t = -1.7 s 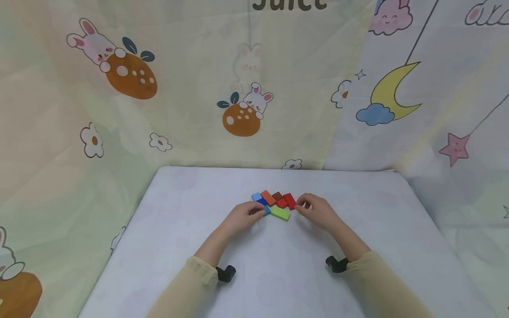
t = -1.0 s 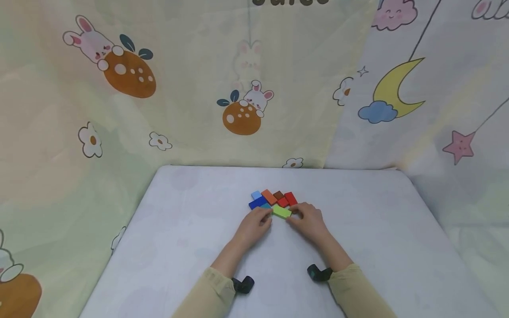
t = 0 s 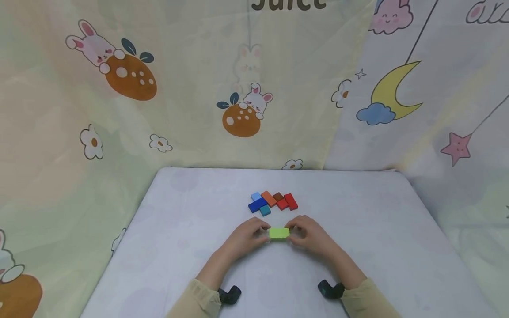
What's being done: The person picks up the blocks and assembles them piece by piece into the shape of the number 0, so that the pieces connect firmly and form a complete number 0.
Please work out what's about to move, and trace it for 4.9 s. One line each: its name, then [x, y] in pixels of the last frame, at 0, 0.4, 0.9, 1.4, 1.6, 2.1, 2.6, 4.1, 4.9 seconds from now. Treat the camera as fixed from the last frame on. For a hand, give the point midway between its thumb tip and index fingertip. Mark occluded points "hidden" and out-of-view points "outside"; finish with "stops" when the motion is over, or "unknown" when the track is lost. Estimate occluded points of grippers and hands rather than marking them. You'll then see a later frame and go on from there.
small red square block: [282, 204] [282, 204] [282, 204] [282, 204] [282, 204] [281, 203] [281, 204] [293, 230] [293, 230]
right hand: [288, 235] [287, 239] [287, 241] [289, 225] [289, 212] [284, 204] [284, 204] [296, 233] [296, 232]

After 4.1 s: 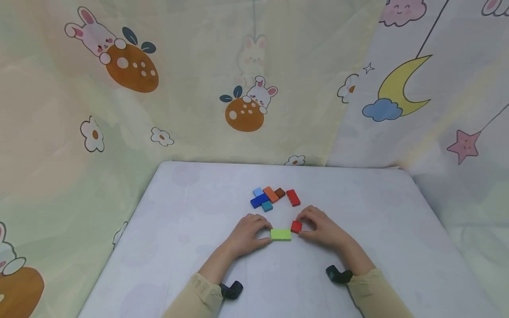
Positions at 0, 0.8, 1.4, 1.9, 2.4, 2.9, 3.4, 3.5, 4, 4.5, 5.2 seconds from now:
small teal square block: [267, 206] [267, 206] [267, 206] [267, 206] [267, 206] [267, 206] [268, 204] [268, 205] [267, 206] [263, 216] [263, 226]
left hand: [275, 236] [275, 236] [275, 236] [275, 236] [269, 219] [267, 206] [269, 206] [270, 207] [268, 209] [265, 218] [264, 229]

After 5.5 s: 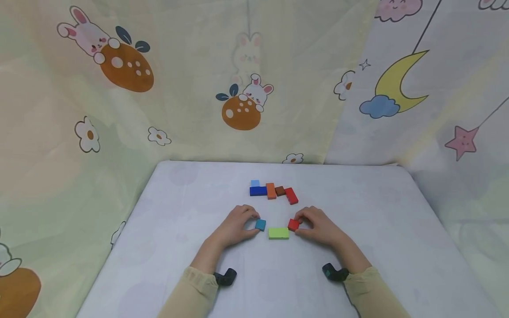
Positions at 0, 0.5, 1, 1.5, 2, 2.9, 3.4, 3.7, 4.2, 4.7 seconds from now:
long red rectangular block: [291, 195] [291, 195] [291, 195] [291, 195] [291, 195] [291, 195] [291, 195] [291, 195] [292, 196] [293, 207]
right hand: [297, 227] [297, 227] [297, 227] [297, 227] [297, 227] [301, 215] [294, 194] [292, 195] [293, 197] [295, 208]

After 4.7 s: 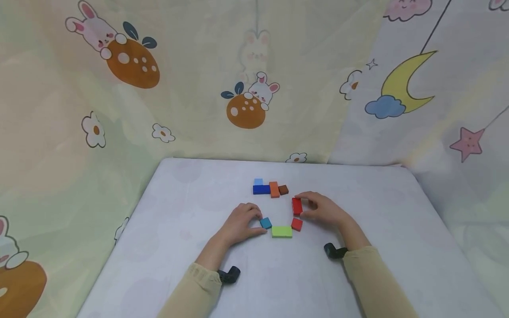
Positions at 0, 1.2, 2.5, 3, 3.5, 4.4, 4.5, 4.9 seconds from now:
dark blue rectangular block: [262, 189] [262, 189] [262, 189] [261, 189] [260, 194] [257, 202] stops
left hand: [265, 228] [265, 228] [259, 204] [256, 190] [255, 195] [256, 204] stops

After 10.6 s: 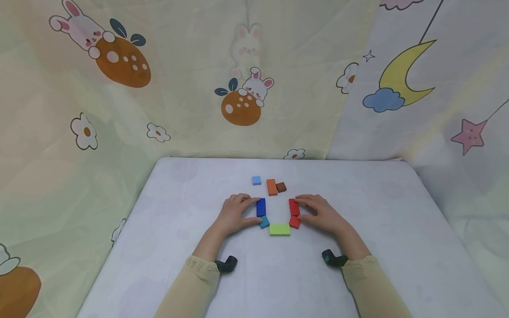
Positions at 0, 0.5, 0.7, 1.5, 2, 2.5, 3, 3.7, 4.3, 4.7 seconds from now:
small brown square block: [281, 187] [281, 187] [281, 187] [281, 187] [282, 187] [288, 192] stops
right hand: [297, 210] [298, 207] [299, 202] [284, 186] [286, 188] [292, 192] [292, 193] [293, 191] [295, 198] [295, 199]

